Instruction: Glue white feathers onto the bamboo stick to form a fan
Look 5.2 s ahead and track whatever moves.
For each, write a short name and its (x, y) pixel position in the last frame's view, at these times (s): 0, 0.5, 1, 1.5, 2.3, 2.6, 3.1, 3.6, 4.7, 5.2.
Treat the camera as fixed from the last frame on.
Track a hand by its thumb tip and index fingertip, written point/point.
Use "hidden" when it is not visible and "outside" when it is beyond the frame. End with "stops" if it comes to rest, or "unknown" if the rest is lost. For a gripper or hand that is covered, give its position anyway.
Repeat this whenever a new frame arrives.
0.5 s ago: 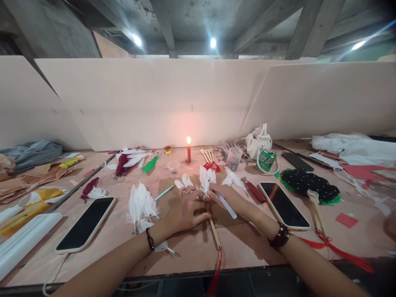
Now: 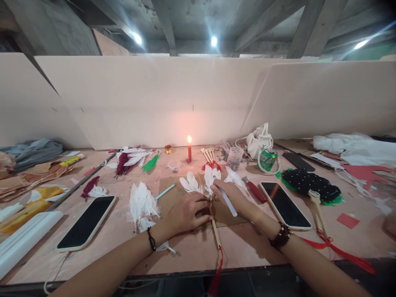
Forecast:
translucent glue stick: (228, 203) (227, 208) (223, 217) (225, 213) (228, 207) (227, 208) (221, 220) (222, 220) (224, 215) (225, 213)
left hand: (213, 218)/(213, 210) (215, 219)/(214, 211) (214, 218)/(211, 214) (214, 218)/(213, 210) (215, 221)/(212, 209) (214, 219)/(213, 210) (215, 218)/(211, 215) (214, 220)/(209, 214) (211, 213)/(208, 211) (195, 188)/(196, 193)
right hand: (211, 187)/(215, 194) (207, 194)/(212, 199) (207, 198)/(210, 201) unknown

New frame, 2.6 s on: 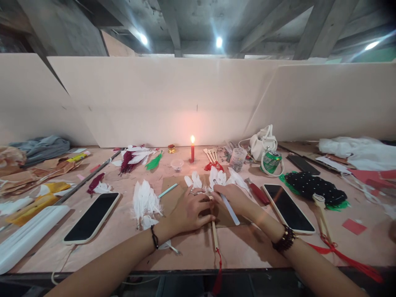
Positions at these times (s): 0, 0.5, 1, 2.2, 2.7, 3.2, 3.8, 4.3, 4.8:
translucent glue stick: (230, 209) (223, 221) (224, 220) (226, 216) (227, 213) (229, 214) (227, 204) (230, 214) (229, 190)
long white feather: hidden hidden hidden hidden hidden hidden hidden (134, 149) (196, 171)
bamboo fan stick with white feathers and red tassel: (213, 224) (214, 225) (215, 225) (213, 223) (213, 220) (211, 221) (209, 213) (211, 221) (212, 221)
left hand: (217, 219)/(215, 210) (217, 218)/(213, 215) (216, 220)/(211, 214) (213, 213)/(210, 211) (198, 188)/(198, 193) (147, 158)/(145, 153) (145, 156)/(144, 158) (142, 156)/(146, 151) (189, 179)/(197, 177)
right hand: (212, 193)/(216, 199) (209, 203)/(211, 204) (210, 201)/(212, 203) (211, 196)/(217, 201) (214, 192)/(217, 197) (213, 189)/(217, 197) (214, 193)/(213, 197) (211, 190)/(213, 197) (201, 188)/(212, 186)

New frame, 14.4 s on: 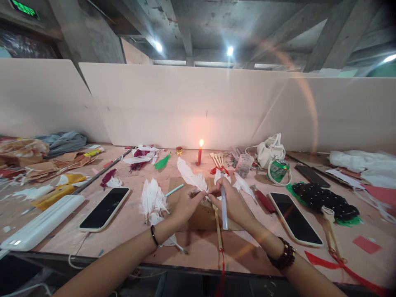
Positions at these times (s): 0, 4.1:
translucent glue stick: (224, 207) (231, 202)
long white feather: (191, 175) (172, 187)
right hand: (211, 195)/(218, 191) (213, 189)/(228, 186)

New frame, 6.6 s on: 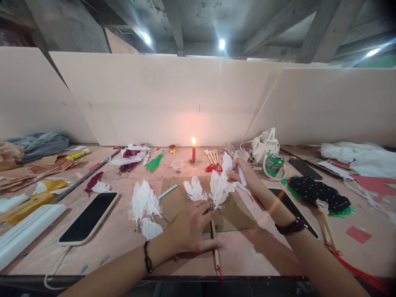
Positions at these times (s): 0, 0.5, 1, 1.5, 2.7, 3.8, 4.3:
translucent glue stick: hidden (231, 186) (228, 189) hidden (234, 179) (226, 179) (223, 182)

